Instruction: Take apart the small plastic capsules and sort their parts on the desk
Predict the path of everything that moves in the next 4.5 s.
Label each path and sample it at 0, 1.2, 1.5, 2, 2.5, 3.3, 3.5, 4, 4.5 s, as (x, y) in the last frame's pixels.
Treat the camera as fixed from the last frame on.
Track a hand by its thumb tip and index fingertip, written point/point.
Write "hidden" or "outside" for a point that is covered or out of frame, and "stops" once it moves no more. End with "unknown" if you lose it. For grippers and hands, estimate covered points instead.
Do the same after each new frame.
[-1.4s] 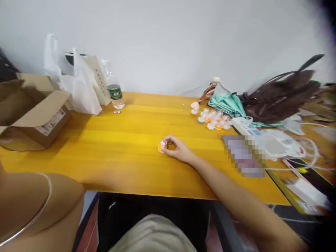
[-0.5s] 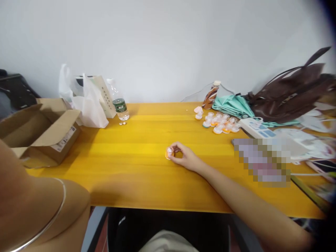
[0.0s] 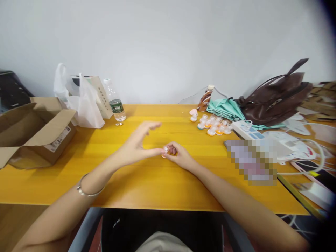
left hand: (159, 149)/(159, 133) (167, 159)/(167, 149) (167, 159)/(166, 151) (165, 158)/(166, 151) (164, 159)/(163, 143) (164, 157)/(163, 143) (164, 159)/(163, 143) (163, 159)/(163, 141) (163, 158)/(162, 140)
right hand: (165, 154)/(167, 150) (164, 153)/(164, 140) (163, 154)/(163, 147) (165, 155)/(164, 145) (162, 156)/(167, 149) (164, 152)/(168, 150) (162, 155)/(167, 148) (163, 153)/(162, 148) (162, 154)/(164, 150)

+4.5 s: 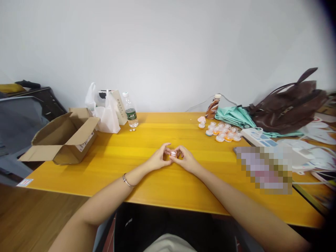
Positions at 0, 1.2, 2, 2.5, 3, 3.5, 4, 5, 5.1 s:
clear plastic dome lid: (173, 153) (175, 150) (174, 152) (174, 152) (173, 153) (173, 152) (174, 153) (191, 128) (190, 128)
right hand: (172, 157)/(173, 154) (172, 157)/(176, 154) (172, 158)/(173, 151) (172, 158)/(173, 154) (172, 158)/(173, 152) (172, 157)/(170, 151) (171, 158)/(171, 147) (190, 130)/(194, 123) (189, 129)/(194, 123)

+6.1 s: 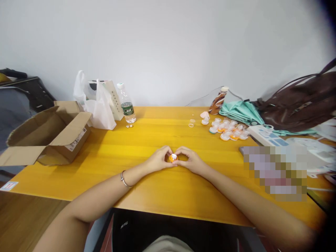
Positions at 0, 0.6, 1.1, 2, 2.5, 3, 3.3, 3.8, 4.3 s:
small printed figure piece: (174, 157) (174, 156) (174, 156) (180, 143) (176, 149) (175, 148) (180, 127) (179, 130) (176, 147)
small printed figure piece: hidden hidden hidden (179, 143) (176, 149) (175, 148) (179, 127) (178, 130) (175, 147)
left hand: (177, 164)/(172, 157) (176, 164)/(172, 157) (174, 164)/(169, 159) (174, 168)/(177, 153) (177, 153)/(179, 149) (173, 152)/(177, 144) (176, 132)/(184, 122) (173, 136)/(178, 128) (175, 149)/(177, 145)
right hand: (174, 162)/(175, 158) (173, 160)/(174, 158) (176, 158)/(172, 158) (179, 146)/(176, 151) (177, 153)/(176, 158) (177, 149)/(175, 144) (181, 124)/(181, 123) (177, 129)/(178, 129) (177, 145)/(178, 144)

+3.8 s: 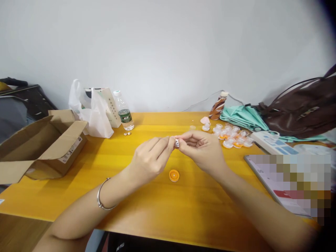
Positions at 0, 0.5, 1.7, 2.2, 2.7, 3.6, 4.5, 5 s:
small printed figure piece: (177, 143) (175, 158) (194, 142) stops
small printed figure piece: (176, 143) (174, 158) (173, 160) (181, 171) (175, 171) (174, 174) (179, 184) (179, 181)
small white plastic insert: hidden hidden (174, 159) (181, 169) (175, 170) (174, 173) (178, 183) (178, 181)
left hand: (171, 149)/(177, 140) (174, 161)/(176, 156) (174, 163)/(174, 158) (181, 173)/(183, 171) (175, 173)/(174, 170) (174, 181)/(176, 171) (178, 189)/(180, 182) (176, 185)/(177, 181)
right hand: (175, 142)/(176, 142) (177, 157)/(177, 155) (193, 143)/(193, 140) (184, 156)/(181, 156) (176, 177)/(171, 170) (178, 176)/(173, 173) (183, 184)/(180, 175) (177, 182)/(177, 180)

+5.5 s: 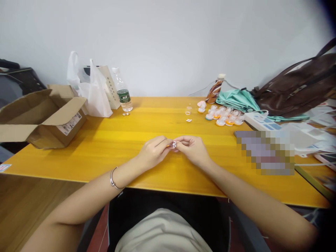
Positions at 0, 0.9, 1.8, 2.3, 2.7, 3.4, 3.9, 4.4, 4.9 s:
small printed figure piece: (188, 120) (188, 120) (180, 121) (174, 121) (167, 120) stops
small printed figure piece: (174, 145) (172, 139) (168, 133) (168, 134) (168, 133) (169, 134) (167, 132) (175, 119) (173, 127)
small white plastic insert: (173, 144) (171, 139) (168, 133) (167, 133) (168, 133) (168, 134) (166, 132) (162, 130) (163, 130)
left hand: (170, 147)/(172, 144) (171, 139)/(170, 140) (166, 133)/(166, 135) (166, 133)/(166, 135) (166, 134)/(167, 135) (168, 134)/(166, 135) (166, 132)/(166, 134) (163, 131)/(163, 132) (163, 130)/(163, 132)
right hand: (173, 144)/(172, 144) (174, 138)/(172, 137) (187, 123)/(185, 120) (176, 128)/(175, 121) (176, 125)/(173, 126) (168, 133)/(169, 133) (170, 129)/(171, 130) (174, 119)/(174, 120) (173, 128)/(171, 126)

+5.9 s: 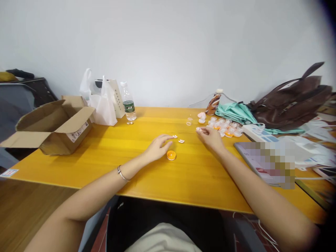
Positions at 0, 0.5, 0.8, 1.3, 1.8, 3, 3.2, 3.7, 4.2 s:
orange capsule disc: (171, 155) (171, 155) (171, 155) (171, 155) (172, 154) (168, 144) (160, 132) (160, 128) (161, 128)
small white plastic insert: (198, 130) (199, 135) (198, 135) (199, 135) hidden (201, 136) stops
left hand: (173, 142)/(176, 138) (186, 142)/(184, 142) (180, 138)/(181, 141) (178, 131)/(180, 132) (170, 157)/(173, 144) (168, 148)/(168, 142) (161, 135)/(160, 132) (160, 130)/(159, 124) (171, 150)/(172, 151)
right hand: (196, 130)/(197, 130) (196, 136)/(201, 137) (198, 137)/(201, 138) (197, 135)/(198, 132) (189, 136)/(187, 131) (171, 160)/(172, 154) (171, 159)/(172, 153) stops

